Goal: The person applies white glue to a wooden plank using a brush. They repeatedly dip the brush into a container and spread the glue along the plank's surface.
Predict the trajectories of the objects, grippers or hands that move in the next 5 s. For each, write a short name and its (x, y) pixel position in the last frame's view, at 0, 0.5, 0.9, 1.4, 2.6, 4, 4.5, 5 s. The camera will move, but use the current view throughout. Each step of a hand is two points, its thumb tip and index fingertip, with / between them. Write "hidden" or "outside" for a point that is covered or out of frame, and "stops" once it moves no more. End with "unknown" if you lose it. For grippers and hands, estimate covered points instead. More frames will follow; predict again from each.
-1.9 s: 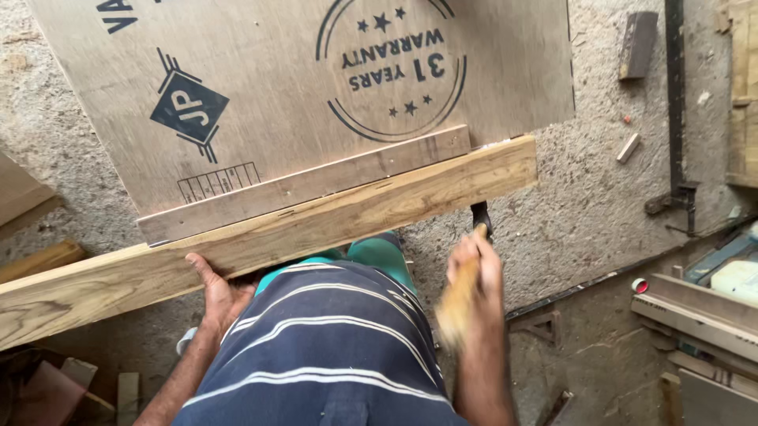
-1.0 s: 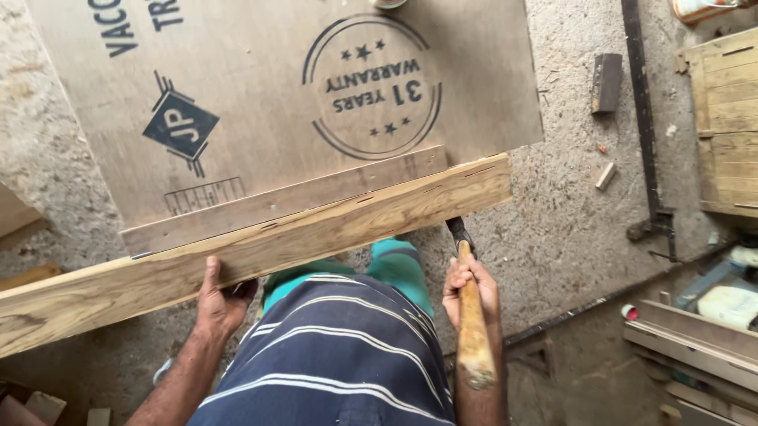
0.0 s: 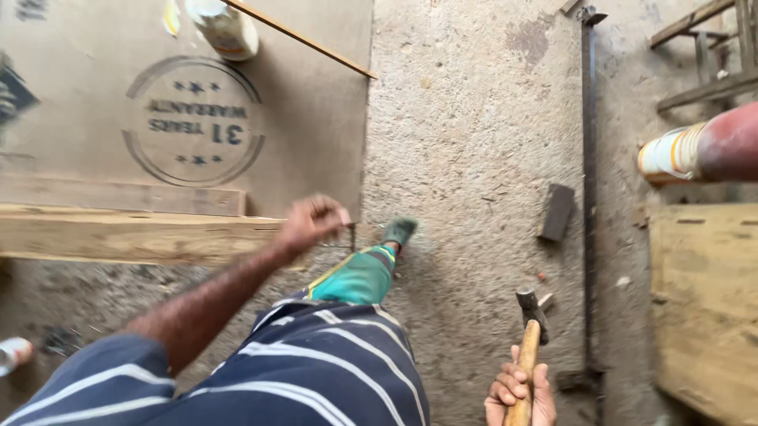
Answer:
wooden-handled hammer: (526, 367) (569, 184) (599, 55) outside outside hidden hidden hidden
white plastic glue jar: (223, 28) (223, 28) (223, 28) (223, 28) outside outside outside outside
thin wooden glue brush stick: (296, 37) (296, 37) (296, 37) (296, 37) outside outside outside outside
left hand: (345, 220)/(341, 216) (302, 106)/(280, 108) (357, 133)/(341, 139) (315, 120)/(287, 134) outside outside outside outside
right hand: (547, 368)/(517, 348) (601, 210)/(587, 211) (581, 50)/(584, 29) outside outside outside outside outside

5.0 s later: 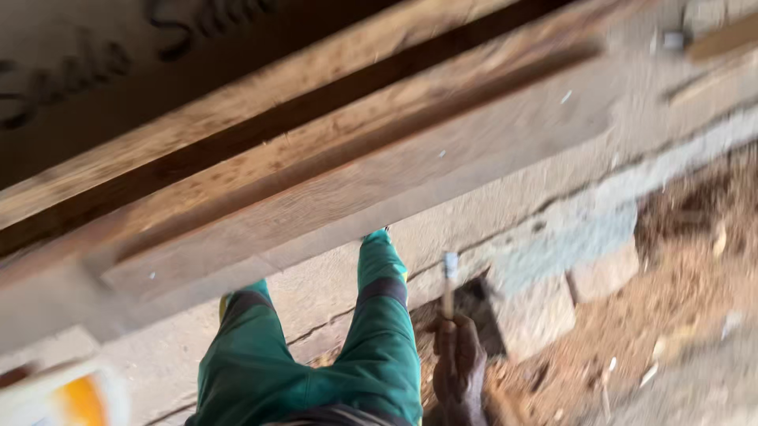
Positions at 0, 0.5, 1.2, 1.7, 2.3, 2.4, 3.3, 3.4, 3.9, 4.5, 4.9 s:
white plastic glue jar: (65, 399) (208, 382) outside outside outside outside outside outside outside outside outside
thin wooden glue brush stick: (448, 317) (506, 374) outside (321, 404) (284, 305) (273, 318) (243, 307) (232, 318) (180, 364) (67, 360) (1, 339)
left hand: (195, 304)/(122, 245) (260, 398)/(136, 373) outside outside outside outside outside outside outside outside outside
right hand: (449, 322)/(436, 319) (457, 421)/(442, 397) outside outside/(298, 425) (247, 297)/(238, 287) (236, 309)/(227, 306) (221, 316)/(212, 307) (209, 326)/(206, 323) (151, 386)/(155, 359) (48, 350)/(93, 315) (2, 344)/(69, 312)

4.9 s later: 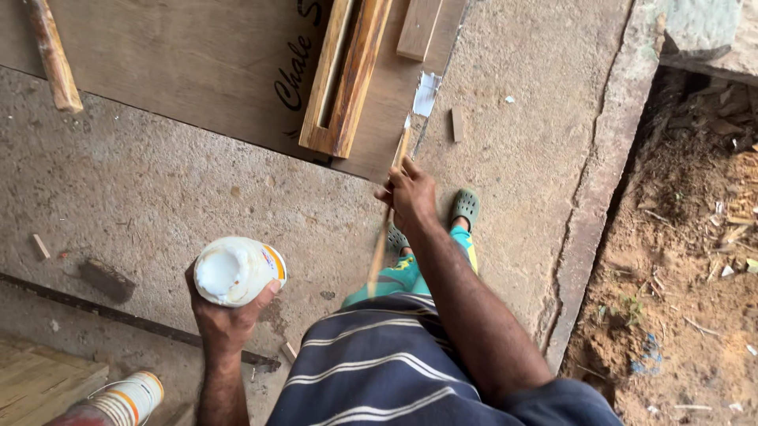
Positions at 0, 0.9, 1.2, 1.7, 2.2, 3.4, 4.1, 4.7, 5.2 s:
white plastic glue jar: (237, 271) (223, 282) (219, 288) (219, 286) (217, 286) (261, 330) (364, 357) (340, 369) (330, 372)
thin wooden glue brush stick: (390, 207) (379, 240) (368, 243) (376, 242) (354, 267) (480, 137) (484, 32) (495, 36) (483, 45)
left hand: (276, 283)/(224, 253) (261, 296)/(209, 264) (255, 304)/(204, 271) (257, 300)/(204, 266) (252, 301)/(203, 270) (302, 312)/(241, 324) (396, 331)/(348, 365) (371, 344)/(326, 377) (360, 349)/(312, 374)
right hand: (394, 168)/(407, 155) (383, 199)/(394, 184) (378, 205)/(383, 194) (380, 208)/(395, 193) (351, 230)/(357, 216) (479, 137)/(466, 121) (453, 93)/(448, 86) (453, 88)/(458, 81) (447, 98)/(451, 84)

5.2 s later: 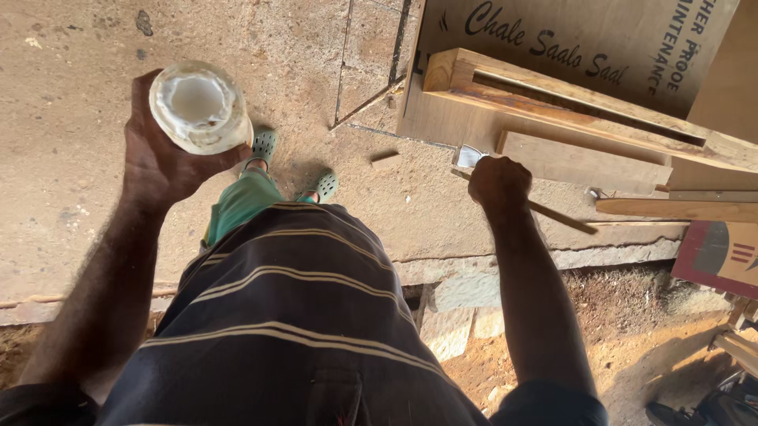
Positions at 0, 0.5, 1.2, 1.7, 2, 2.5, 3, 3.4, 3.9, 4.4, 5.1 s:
white plastic glue jar: (200, 109) (197, 104) (317, 165) (355, 185) (398, 135) (454, 119) (469, 129) (502, 160) (519, 153) (478, 149) (475, 130)
thin wooden glue brush stick: (521, 201) (492, 238) (440, 213) (456, 209) (449, 211) (560, 277) (550, 267) (552, 279) (519, 225) (494, 228) (485, 216)
left hand: (251, 146)/(181, 78) (242, 145)/(179, 75) (331, 204)/(320, 132) (364, 219)/(362, 148) (394, 178)/(406, 106) (425, 146)/(480, 78) (440, 147)/(500, 89) (474, 177)/(532, 124) (510, 191)/(531, 130) (478, 186)/(488, 121) (470, 175)/(484, 106)
right hand: (480, 179)/(487, 179) (478, 217)/(479, 205) (445, 206)/(446, 193) (461, 205)/(463, 194) (447, 211)/(452, 200) (528, 229)/(527, 216) (532, 220)/(526, 207) (542, 244)/(534, 232) (526, 218)/(522, 209) (498, 212)/(500, 204) (479, 210)/(482, 202)

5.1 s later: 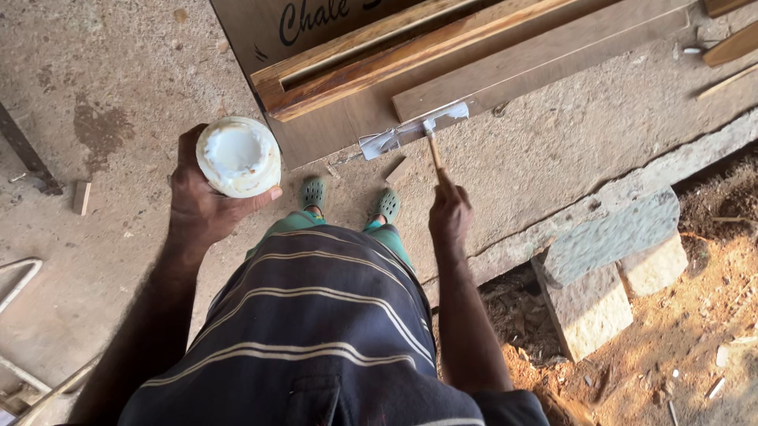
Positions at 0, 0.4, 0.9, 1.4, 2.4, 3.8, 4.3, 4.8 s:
white plastic glue jar: (238, 157) (224, 161) (216, 156) (218, 153) (183, 141) (323, 181) (341, 208) (361, 193)
thin wooden glue brush stick: (448, 189) (442, 193) (404, 211) (441, 216) (379, 164) (467, 184) (472, 184) (531, 159)
left hand: (278, 194)/(226, 134) (262, 196)/(209, 131) (253, 192)/(200, 128) (258, 185)/(209, 123) (214, 180)/(182, 122) (359, 210)/(310, 160) (379, 229)/(326, 183) (376, 224)/(334, 163)
right hand: (436, 188)/(437, 177) (435, 188)/(433, 183) (397, 203)/(397, 193) (445, 193)/(438, 190) (394, 141)/(409, 134) (466, 187)/(462, 171) (468, 178)/(465, 172) (537, 164)/(523, 143)

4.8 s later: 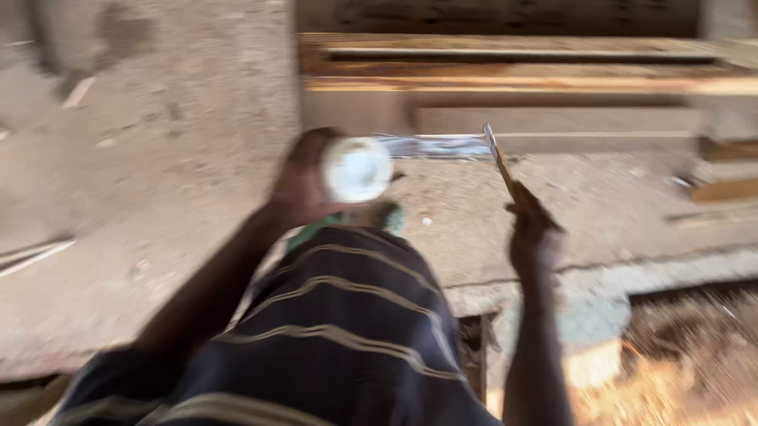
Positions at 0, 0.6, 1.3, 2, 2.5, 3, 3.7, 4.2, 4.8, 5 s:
white plastic glue jar: (356, 170) (368, 186) (393, 182) (377, 184) (330, 222) (328, 201) (316, 201) (313, 196) (255, 203) (244, 204)
thin wooden glue brush stick: (519, 201) (509, 291) (457, 291) (534, 216) (529, 209) (478, 207) (495, 214) (457, 215) (423, 189) (438, 199)
left hand: (359, 206)/(343, 132) (364, 212)/(363, 145) (385, 213)/(388, 162) (396, 214)/(372, 163) (358, 244)/(319, 201) (353, 229)/(317, 180) (343, 225)/(306, 179) (339, 222)/(306, 174) (287, 225)/(253, 177) (275, 227)/(231, 181)
right hand: (522, 208)/(517, 184) (449, 250)/(437, 236) (455, 282)/(452, 265) (536, 213)/(538, 196) (526, 208)/(531, 196) (477, 202)/(476, 194) (497, 213)/(494, 206) (466, 197)/(476, 181) (446, 165)/(441, 167) (445, 183)/(445, 172)

